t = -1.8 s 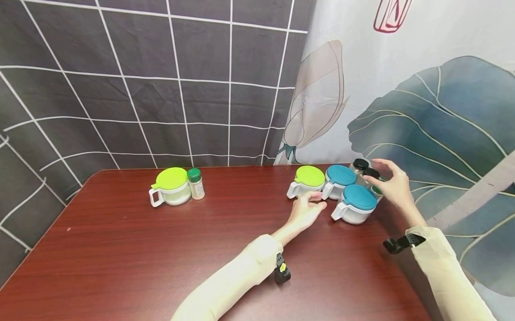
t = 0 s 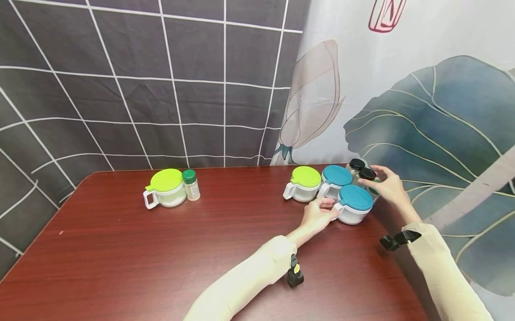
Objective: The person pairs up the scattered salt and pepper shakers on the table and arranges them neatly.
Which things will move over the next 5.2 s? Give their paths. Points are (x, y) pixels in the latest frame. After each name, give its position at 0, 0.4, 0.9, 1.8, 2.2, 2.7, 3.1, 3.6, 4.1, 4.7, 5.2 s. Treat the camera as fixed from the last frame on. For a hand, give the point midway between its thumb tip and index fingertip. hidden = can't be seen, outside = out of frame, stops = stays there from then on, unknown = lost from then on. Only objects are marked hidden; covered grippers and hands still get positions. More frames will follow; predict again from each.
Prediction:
white seasoning pot with blue lid: (354, 204) (354, 204) (354, 204) (349, 205) (345, 206) (343, 207) (342, 207) (343, 207) (341, 208) (337, 208) (333, 207)
left hand: (342, 208) (344, 210) (342, 211) (337, 211) (333, 211) (333, 210) (332, 209) (333, 209) (331, 210) (327, 210) (323, 209)

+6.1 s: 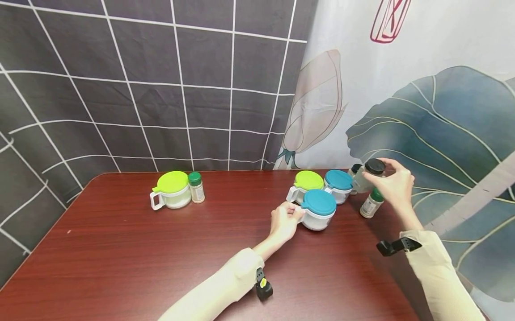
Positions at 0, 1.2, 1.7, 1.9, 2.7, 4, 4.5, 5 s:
white seasoning pot with blue lid: (318, 210) (299, 207) (288, 205) (285, 204) (272, 202) (250, 200) (244, 197) (240, 195)
glass shaker with black cap: (368, 176) (356, 175) (347, 174) (344, 175) (327, 176) (292, 177) (283, 180) (275, 185)
left hand: (306, 212) (287, 209) (276, 207) (273, 206) (259, 205) (238, 204) (232, 202) (228, 201)
right hand: (377, 166) (364, 162) (355, 162) (351, 162) (333, 165) (297, 167) (288, 170) (279, 176)

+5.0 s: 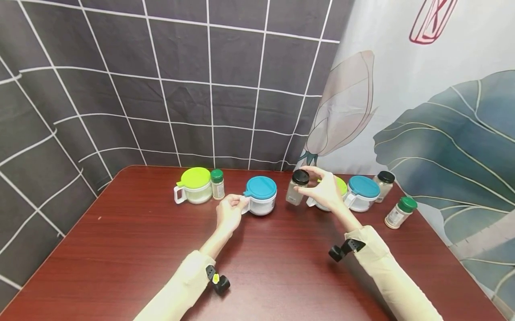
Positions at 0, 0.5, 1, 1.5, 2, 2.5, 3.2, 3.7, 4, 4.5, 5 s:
white seasoning pot with blue lid: (261, 195) (258, 194) (257, 193) (256, 192) (256, 192) (257, 192) (256, 190) (255, 188) stops
glass shaker with black cap: (297, 187) (291, 188) (287, 190) (282, 192) (281, 192) (281, 192) (279, 190) (277, 189) (277, 188) stops
left hand: (249, 200) (247, 198) (245, 198) (245, 197) (244, 196) (244, 192) (243, 191) stops
right hand: (302, 178) (295, 179) (290, 182) (285, 184) (284, 184) (285, 185) (285, 186) (283, 184) stops

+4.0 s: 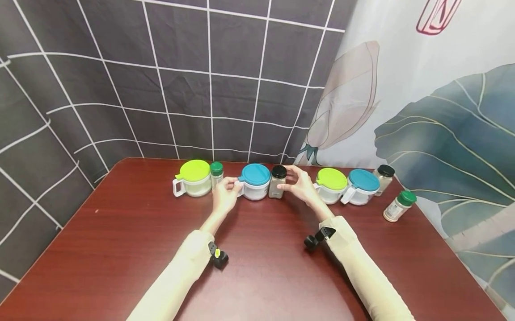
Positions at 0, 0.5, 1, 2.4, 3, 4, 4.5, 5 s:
left hand: (242, 182) (242, 182) (240, 183) (241, 183) (239, 183) (247, 183) (258, 188) (267, 190)
right hand: (283, 178) (282, 176) (280, 176) (280, 177) (280, 176) (287, 178) (289, 181) (294, 182)

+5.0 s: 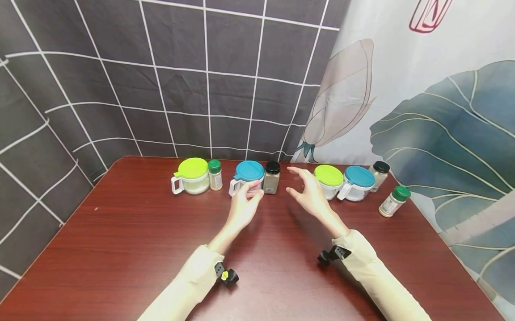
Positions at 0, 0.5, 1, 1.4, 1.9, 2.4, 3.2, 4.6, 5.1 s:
left hand: (264, 187) (272, 187) (279, 187) (286, 187) (297, 186) (304, 185) (307, 180) (311, 178) (313, 176)
right hand: (291, 179) (297, 180) (305, 180) (315, 180) (325, 176) (335, 176) (357, 172) (391, 177) (402, 180)

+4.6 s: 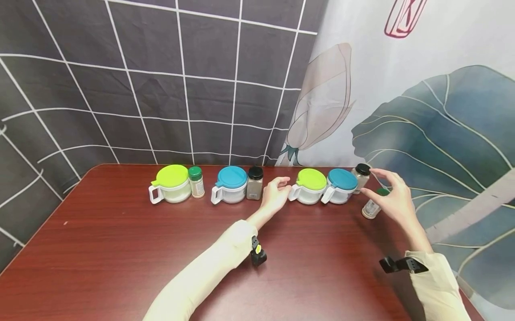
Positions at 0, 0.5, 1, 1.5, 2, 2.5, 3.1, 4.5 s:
right hand: (372, 180) (383, 182) (386, 186) (387, 190) (388, 194) (385, 197) stops

